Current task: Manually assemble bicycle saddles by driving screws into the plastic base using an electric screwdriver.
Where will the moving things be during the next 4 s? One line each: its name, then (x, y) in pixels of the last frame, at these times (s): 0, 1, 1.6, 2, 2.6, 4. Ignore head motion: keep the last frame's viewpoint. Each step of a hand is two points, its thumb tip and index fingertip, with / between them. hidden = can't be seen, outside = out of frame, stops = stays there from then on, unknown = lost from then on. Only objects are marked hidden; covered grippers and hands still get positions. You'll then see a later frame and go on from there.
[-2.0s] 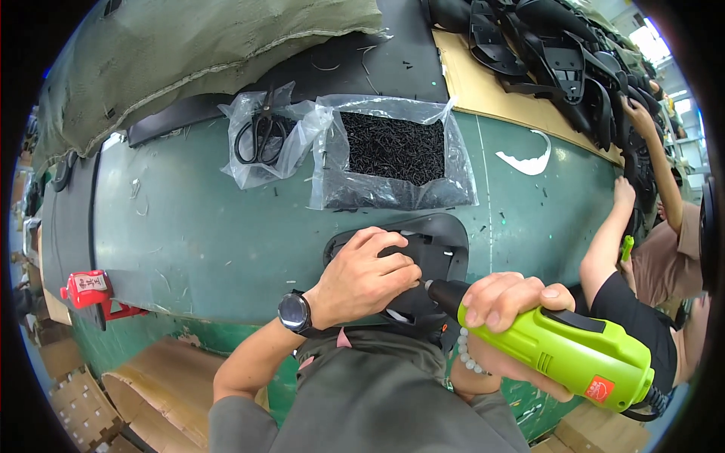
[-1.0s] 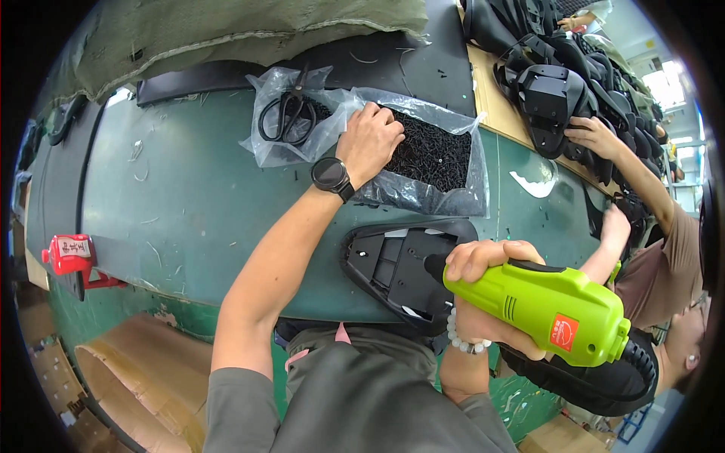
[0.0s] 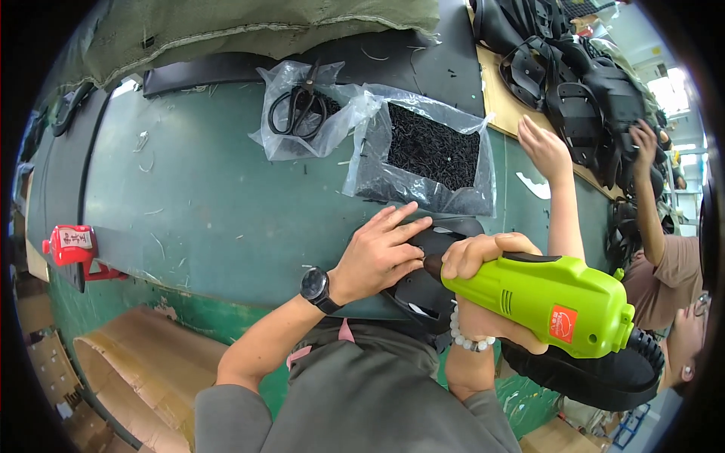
lime green electric screwdriver: (535, 297) (504, 324) (612, 284) (555, 256) (576, 316) (590, 297)
black bicycle saddle: (424, 270) (409, 272) (129, 193) hidden hidden hidden
left hand: (418, 265)/(412, 255) (408, 317)/(426, 255) (153, 214)/(163, 206) (95, 120)/(107, 111) (396, 152)/(387, 139) (473, 210)/(467, 208)
right hand: (543, 374)/(502, 233) (486, 362)/(477, 291) (621, 294)/(585, 274) (594, 270)/(522, 237) (588, 330)/(570, 276) (584, 343)/(598, 265)

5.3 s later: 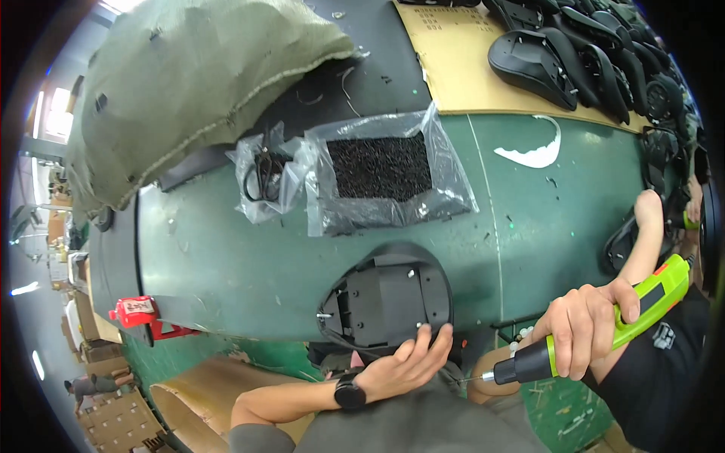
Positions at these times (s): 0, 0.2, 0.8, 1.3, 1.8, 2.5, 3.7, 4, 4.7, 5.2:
lime green electric screwdriver: (600, 328) (580, 372) (547, 363) (525, 319) (516, 306) (495, 304) (526, 374) (521, 383) (503, 358) (486, 347)
small black screw: hidden hidden hidden hidden hidden hidden (403, 311) (424, 316) (415, 306) hidden
left hand: (430, 358)/(441, 339) (439, 367)/(448, 349) (356, 166)/(349, 154) (345, 166)/(342, 164) (421, 320)/(422, 312) (422, 319)/(420, 313) (400, 305)/(417, 304) (412, 325)/(407, 311) (418, 326)/(412, 322) (421, 322)/(421, 312)
right hand: (632, 306)/(636, 303) (628, 379)/(627, 355) (549, 428)/(534, 312) (538, 388)/(498, 261) (523, 373)/(484, 254) (479, 345)/(442, 266) (569, 435)/(587, 327) (518, 442)/(524, 341) (503, 390)/(494, 318) (483, 366)/(480, 312)

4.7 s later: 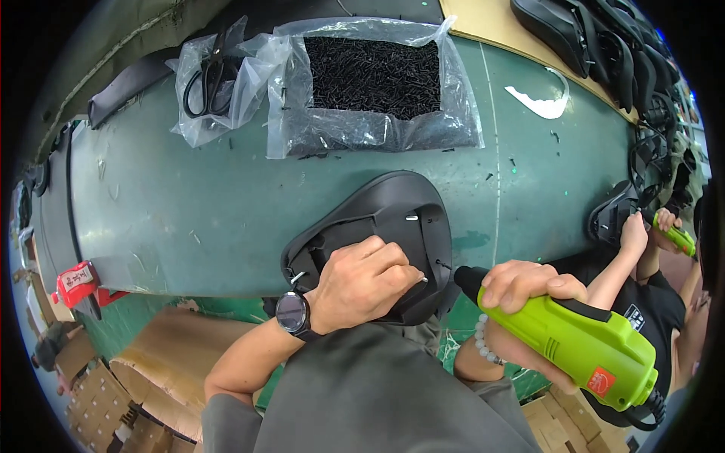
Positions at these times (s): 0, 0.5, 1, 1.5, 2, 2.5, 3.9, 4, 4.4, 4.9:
lime green electric screwdriver: (564, 336) (548, 324) (560, 380) (561, 393) (615, 383) (463, 405) (449, 267) (454, 281) (372, 366) (350, 369)
black bicycle saddle: (374, 247) (370, 246) (364, 256) (355, 263) (371, 253) (369, 247) (364, 247) (367, 245) (364, 253) (364, 252)
left hand: (411, 276)/(410, 274) (418, 273)/(422, 262) (417, 273)/(411, 264) (371, 288)/(350, 223) (358, 230)/(350, 195) (329, 234)/(327, 197) (339, 227)/(335, 188) (343, 227)/(337, 187) (349, 232)/(343, 194) (347, 229)/(342, 191)
right hand: (558, 372)/(557, 288) (540, 347)/(541, 279) outside/(615, 319) outside/(628, 336) unknown

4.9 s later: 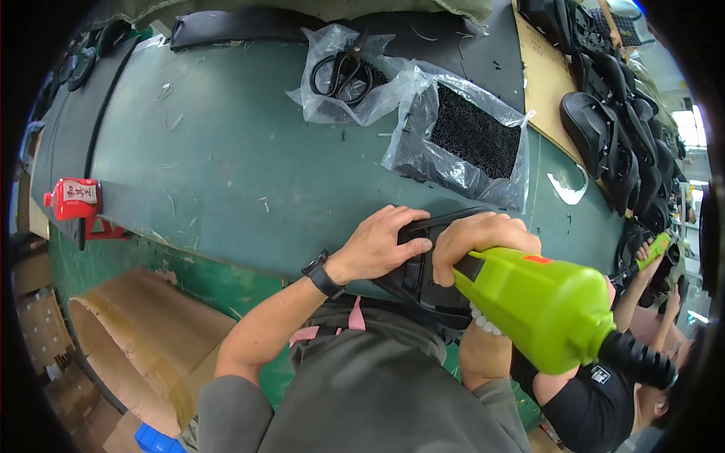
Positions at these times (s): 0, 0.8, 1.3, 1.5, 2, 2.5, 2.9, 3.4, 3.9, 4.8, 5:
lime green electric screwdriver: (530, 300) (549, 270) (549, 280) (536, 296) (505, 312) (519, 263) (529, 283) (558, 335) (527, 342) (529, 331) (556, 323)
left hand: (426, 245)/(425, 215) (433, 282)/(413, 214) (421, 302)/(436, 294) (421, 301)/(436, 293) (425, 301)/(441, 293) (423, 301)/(442, 293) (423, 302)/(441, 294) (413, 296)/(415, 294) (415, 293)/(407, 295) (412, 300)/(412, 294) (409, 304)/(410, 292)
right hand: (464, 288)/(448, 259) (568, 324)/(512, 241) (566, 323)/(533, 241) (547, 331)/(515, 265) (480, 318)/(463, 288) (542, 284)/(489, 201) (561, 328)/(498, 261) (589, 348)/(581, 327) (517, 348)/(520, 336) (556, 337)/(501, 307) (586, 322)/(532, 301)

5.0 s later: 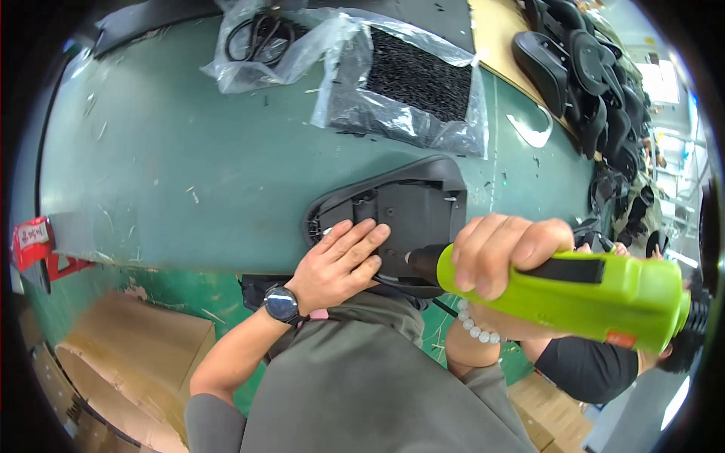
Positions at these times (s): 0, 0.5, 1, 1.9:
lime green electric screwdriver: (555, 290) (586, 337) (571, 330) (518, 249)
black bicycle saddle: (393, 224) (400, 222) (400, 222) (418, 197)
left hand: (371, 276)/(369, 262) (438, 331)/(441, 307) (423, 334)/(432, 315) (373, 235)/(382, 182)
right hand: (592, 285)/(520, 264) (617, 340)/(618, 339) (591, 335)/(592, 331) (561, 255)/(504, 224)

